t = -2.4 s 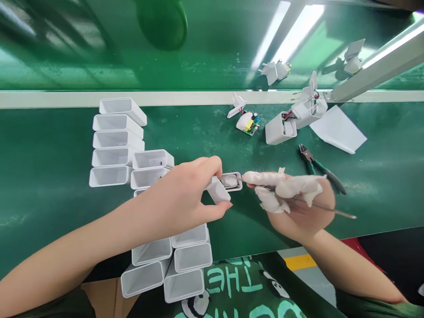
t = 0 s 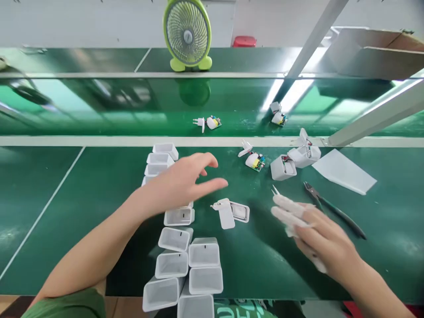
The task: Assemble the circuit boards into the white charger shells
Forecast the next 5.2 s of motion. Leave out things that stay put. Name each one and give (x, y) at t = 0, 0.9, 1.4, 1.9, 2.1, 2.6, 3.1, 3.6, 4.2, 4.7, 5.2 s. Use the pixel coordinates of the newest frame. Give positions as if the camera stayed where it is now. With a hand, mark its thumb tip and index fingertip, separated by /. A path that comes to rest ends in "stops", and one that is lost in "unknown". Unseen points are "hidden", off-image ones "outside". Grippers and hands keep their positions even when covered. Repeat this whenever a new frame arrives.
metal tweezers: (291, 209) (278, 240) stops
white charger with board and plug cap: (237, 212) (237, 212) (237, 212) (238, 211) (239, 212) (247, 215) (261, 214) (270, 218) (240, 130) (233, 121) (178, 123)
circuit board with white plug: (255, 162) (255, 162) (255, 162) (255, 162) (255, 162) (255, 162) (255, 162) (255, 162) (255, 162) (255, 162) (252, 135)
circuit board with white plug: (213, 122) (242, 180) (240, 189) stops
circuit board with white plug: (279, 118) (255, 114) (244, 119) hidden hidden hidden hidden hidden (276, 229) stops
white charger shell: (180, 185) (180, 185) (180, 185) (180, 185) (180, 185) (180, 185) (180, 185) (180, 185) hidden hidden (212, 200)
left hand: (224, 180)/(216, 169) (228, 156)/(214, 164) (227, 240)/(224, 191) (228, 231)/(228, 197) (228, 229)/(230, 195) (231, 235)/(238, 205) (244, 235)/(247, 195) (251, 248)/(269, 192) (204, 189)/(194, 179) (190, 186)/(185, 199) (220, 208)/(208, 187)
right hand: (291, 223)/(275, 222) (252, 112)/(254, 109) (253, 107)/(248, 111) unknown

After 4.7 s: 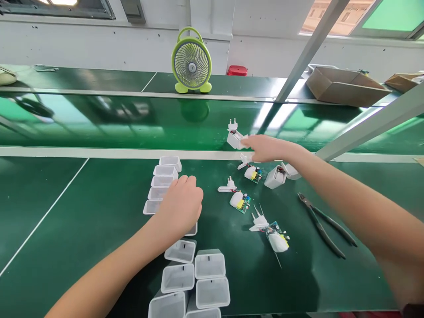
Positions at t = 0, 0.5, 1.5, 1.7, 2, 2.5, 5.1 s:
white charger with board and plug cap: (235, 140) (191, 141) stops
circuit board with white plug: (254, 174) (250, 151) (264, 148) (303, 183) (298, 199) (288, 199) (265, 229)
white charger shell: hidden (217, 211) (233, 208) (236, 212) (225, 216) (224, 210) (242, 228)
left hand: (196, 197)/(191, 210) (224, 219)/(213, 198) (232, 227)/(234, 203) (230, 234)/(240, 209) (213, 234)/(236, 210) (230, 230)/(224, 194) (239, 233)/(253, 209)
right hand: (253, 157)/(241, 151) (259, 152)/(255, 150) (264, 161)/(259, 139) (319, 215)/(302, 165) (312, 217)/(302, 176) (297, 219)/(291, 179) (271, 249)/(267, 210)

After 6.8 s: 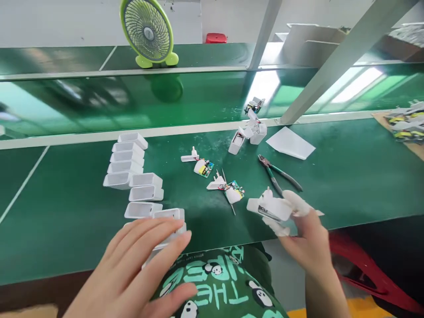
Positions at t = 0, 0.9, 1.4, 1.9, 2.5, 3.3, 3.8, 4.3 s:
circuit board with white plug: (265, 208) (273, 205) (279, 203) (273, 203) (267, 203) (256, 210) (260, 204) hidden
circuit board with white plug: (252, 107) (252, 107) (252, 107) (252, 107) (252, 107) (172, 111) (167, 107) (204, 138)
white charger shell: (259, 207) (288, 209) (276, 204) (270, 204) (265, 204) (251, 211) (256, 204) hidden
left hand: (181, 271)/(187, 233) (273, 214)/(280, 202) (254, 217)/(271, 215) (273, 224)/(271, 218) (269, 219)/(259, 215) (178, 120)/(169, 107) (173, 99)/(168, 99) (213, 118)/(204, 121)
right hand: (274, 223)/(285, 200) (270, 218)/(280, 197) (271, 219)/(275, 201) (273, 220)/(278, 201) (272, 225)/(265, 226) (273, 226)/(276, 234) (275, 222)/(274, 233) unknown

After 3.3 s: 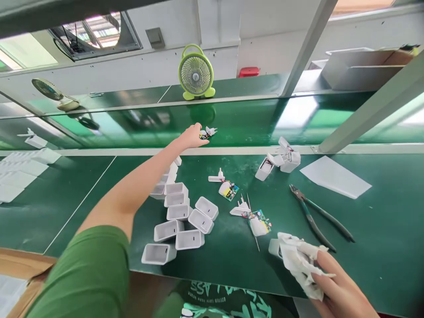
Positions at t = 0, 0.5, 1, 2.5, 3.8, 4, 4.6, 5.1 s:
circuit board with white plug: (285, 250) (290, 244) hidden (293, 183) (231, 134) stops
circuit board with white plug: (205, 134) (201, 131) (230, 159) (232, 163) (271, 179) (279, 186) (278, 195) (271, 247)
white charger shell: (279, 249) (285, 243) hidden (289, 184) (231, 136) stops
white charger shell: (201, 221) (201, 221) (201, 221) (201, 221) (238, 245) (239, 245) (248, 243) (249, 253)
left hand: (209, 143)/(204, 131) (207, 125)/(203, 124) (242, 143)/(233, 145) (246, 253)/(250, 229) (239, 256)/(243, 236) (240, 254)/(238, 221) (248, 256)/(244, 223) (248, 266)/(252, 226)

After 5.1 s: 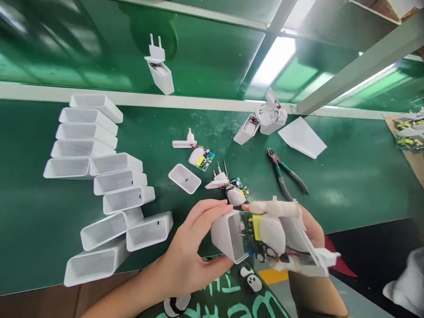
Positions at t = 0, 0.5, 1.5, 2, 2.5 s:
circuit board with white plug: (264, 237) (258, 239) (249, 235) stops
right hand: (275, 268)/(269, 211) (269, 258)/(265, 213) (257, 248)/(254, 209) (254, 249)/(247, 214) (260, 257)/(254, 212)

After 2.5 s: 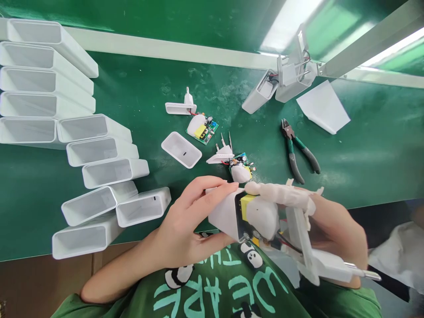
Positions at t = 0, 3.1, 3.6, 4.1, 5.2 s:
circuit board with white plug: (258, 216) (258, 223) (257, 221) (257, 220) (252, 242)
white charger shell: (225, 214) (226, 220) (226, 220) (226, 218) (233, 230)
left hand: (231, 226)/(238, 189) (228, 227)/(240, 194) (227, 225)/(238, 192) (226, 223)/(237, 191) (239, 276)/(247, 198)
right hand: (265, 236)/(268, 190) (270, 226)/(266, 196) (271, 228)/(276, 198) (271, 243)/(258, 190) (254, 237)/(243, 225)

